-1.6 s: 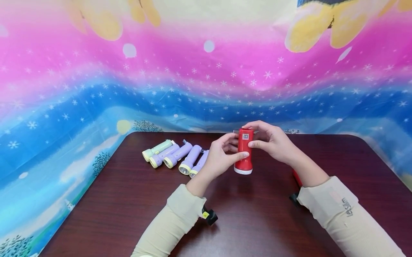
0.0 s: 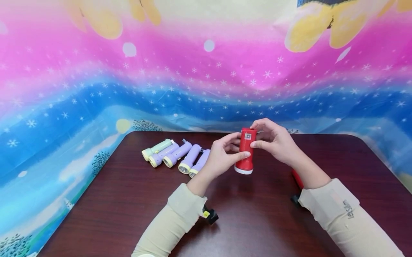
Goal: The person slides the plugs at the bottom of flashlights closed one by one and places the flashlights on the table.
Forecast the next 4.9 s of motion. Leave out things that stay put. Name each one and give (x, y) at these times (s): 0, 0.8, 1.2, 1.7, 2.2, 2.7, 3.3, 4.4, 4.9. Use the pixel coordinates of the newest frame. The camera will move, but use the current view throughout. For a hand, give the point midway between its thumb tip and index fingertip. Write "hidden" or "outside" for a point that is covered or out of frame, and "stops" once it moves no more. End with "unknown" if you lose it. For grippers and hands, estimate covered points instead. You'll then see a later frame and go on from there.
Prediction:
red flashlight with white rim: (246, 151) (246, 150) (247, 147) (248, 148) (252, 149) (254, 152) (259, 155) (272, 170) (280, 179)
left hand: (249, 143) (248, 145) (249, 146) (252, 146) (255, 149) (256, 151) (261, 155) (273, 166) (281, 174)
right hand: (253, 136) (252, 136) (253, 133) (254, 133) (260, 135) (278, 142) (295, 158) (304, 176) (304, 178)

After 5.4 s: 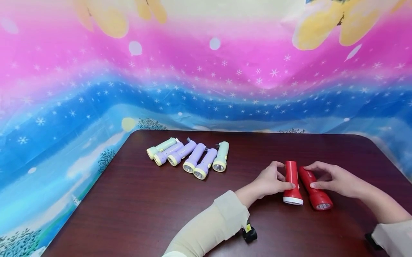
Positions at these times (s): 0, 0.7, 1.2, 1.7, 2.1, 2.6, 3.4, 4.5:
left hand: (293, 177) (297, 178) (298, 180) (297, 180) (298, 181) (294, 178) (259, 159) (228, 148)
right hand: (310, 179) (310, 179) (311, 178) (311, 179) (311, 179) (312, 178) (302, 179) (300, 181)

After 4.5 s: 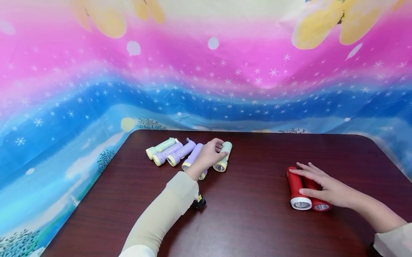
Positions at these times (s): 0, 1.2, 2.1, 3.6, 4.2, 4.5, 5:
pale green flashlight: (223, 156) (231, 159) (230, 156) (221, 149) (227, 148) (228, 147) (230, 146)
left hand: (227, 148) (236, 156) (234, 153) (225, 145) (230, 143) stops
right hand: (299, 182) (299, 183) (299, 183) (298, 181) (298, 180) (299, 179) (293, 174)

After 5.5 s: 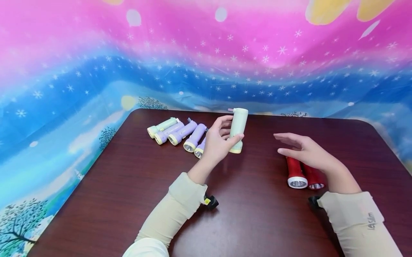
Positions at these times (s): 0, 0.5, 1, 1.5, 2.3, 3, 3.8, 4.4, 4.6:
pale green flashlight: (238, 131) (244, 131) (247, 134) (248, 135) (248, 136) (249, 139) stops
left hand: (240, 126) (247, 127) (250, 129) (251, 130) (251, 131) (254, 135) stops
right hand: (280, 143) (267, 130) (261, 121) (253, 120) (251, 122) (253, 124) stops

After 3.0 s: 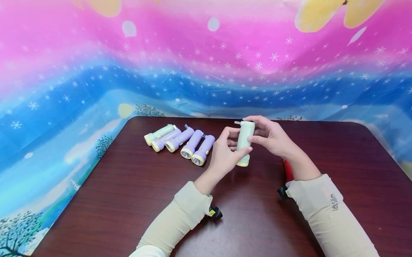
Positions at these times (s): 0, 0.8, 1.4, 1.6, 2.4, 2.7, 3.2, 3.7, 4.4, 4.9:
right hand: (248, 129) (249, 130) (250, 130) (251, 130) (252, 131) (253, 131) (254, 130) (254, 130) (253, 129) (267, 132)

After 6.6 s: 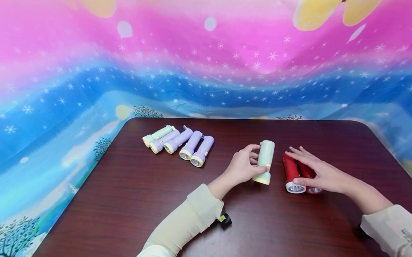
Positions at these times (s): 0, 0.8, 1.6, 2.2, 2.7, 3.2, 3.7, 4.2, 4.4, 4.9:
pale green flashlight: (265, 162) (273, 168) stops
left hand: (268, 158) (276, 164) (279, 166) (275, 165) (274, 164) (255, 152) (227, 141) (210, 140) (209, 141) (211, 145)

